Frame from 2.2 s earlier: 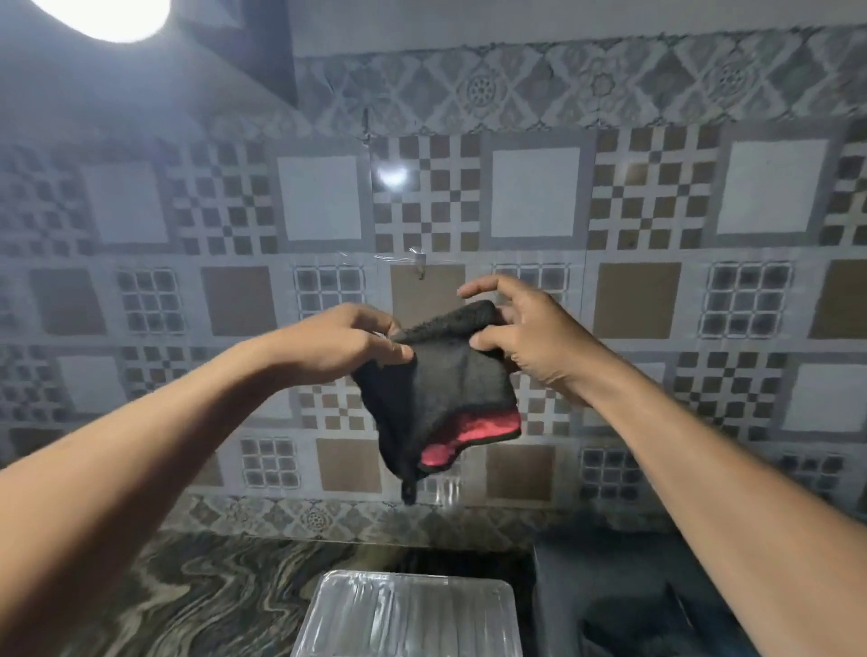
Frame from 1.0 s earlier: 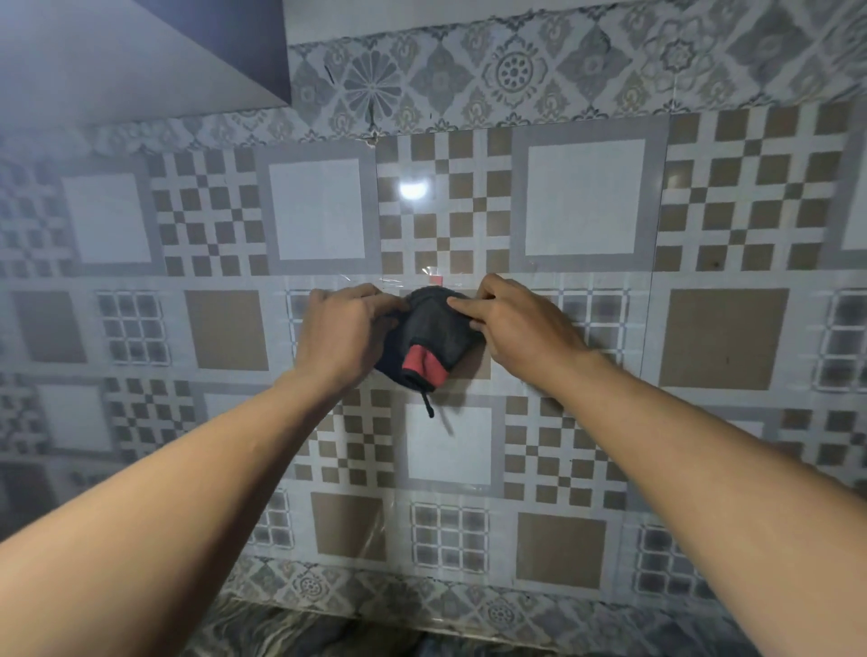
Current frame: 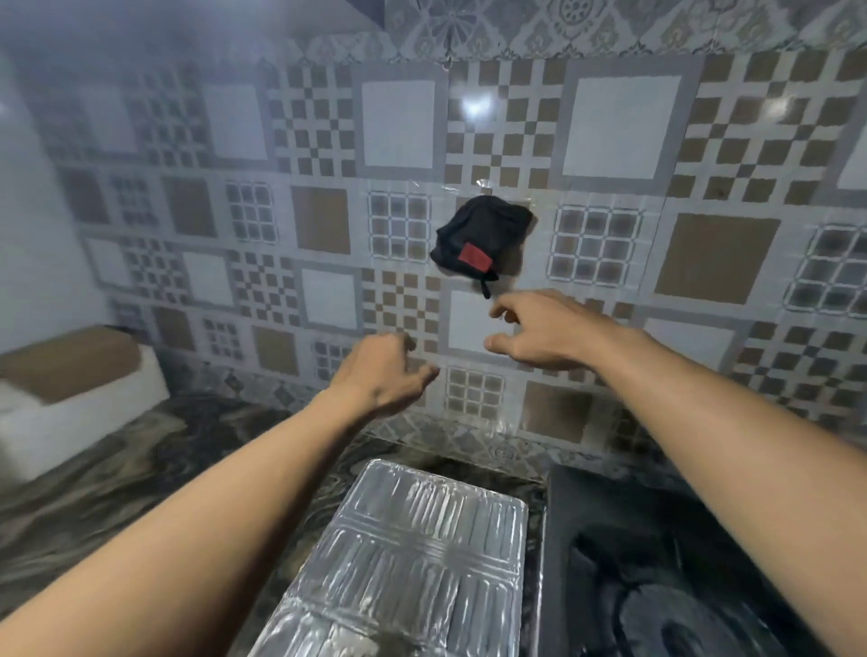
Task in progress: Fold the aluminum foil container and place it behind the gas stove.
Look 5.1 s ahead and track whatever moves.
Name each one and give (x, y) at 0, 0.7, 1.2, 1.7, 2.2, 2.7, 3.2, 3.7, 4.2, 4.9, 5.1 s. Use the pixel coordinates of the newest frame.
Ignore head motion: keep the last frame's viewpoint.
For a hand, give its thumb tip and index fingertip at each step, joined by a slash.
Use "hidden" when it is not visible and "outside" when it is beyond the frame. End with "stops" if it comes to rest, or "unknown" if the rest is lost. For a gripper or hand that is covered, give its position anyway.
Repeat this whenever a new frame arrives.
folding aluminum foil splash guard: (406, 576) (406, 576) outside (329, 656) (360, 563) (365, 555) (359, 565) (364, 578) (395, 490) (537, 451) (542, 445)
left hand: (439, 365)/(409, 347) outside outside (153, 590)/(163, 573) (206, 496)/(153, 471) (293, 442)/(109, 534) (318, 437)/(114, 506) (348, 436)/(127, 489) (253, 494)/(199, 456) (388, 488)/(404, 419) (416, 456)/(407, 412)
right hand: (482, 341)/(493, 309) (355, 623)/(334, 577) (333, 649)/(267, 586) (285, 507)/(290, 485) (335, 441)/(326, 433) (345, 435)/(321, 436) (340, 439)/(320, 439) (345, 432)/(317, 435) (381, 399)/(361, 384) (539, 374)/(510, 362) (558, 365)/(503, 350)

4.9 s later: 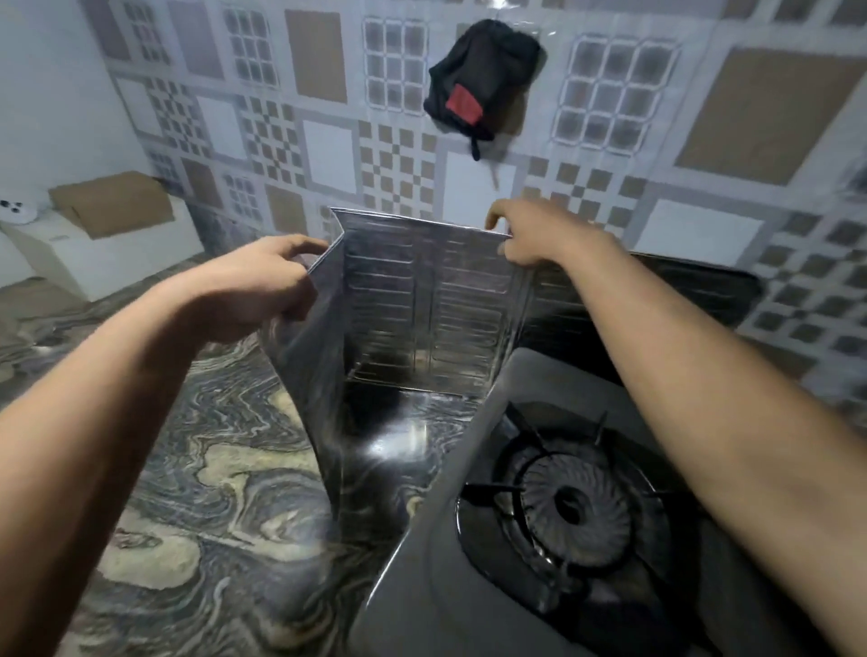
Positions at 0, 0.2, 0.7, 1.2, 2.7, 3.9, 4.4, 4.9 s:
folding aluminum foil splash guard: (474, 314) (485, 312) (554, 311) (636, 318) (680, 318) (711, 327) (699, 329) (711, 341)
left hand: (298, 312)/(342, 262) (340, 295)/(350, 259) (396, 292)/(459, 240) (483, 295)/(543, 257) (514, 295)/(513, 289) (517, 301)/(528, 250) (527, 289)/(541, 250) (546, 288)/(567, 228)
right hand: (511, 247)/(486, 231) (536, 240)/(481, 218) (589, 245)/(562, 211) (692, 263)/(625, 229) (546, 247)/(536, 221) (568, 295)/(571, 235) (647, 291)/(623, 252) (675, 307)/(659, 260)

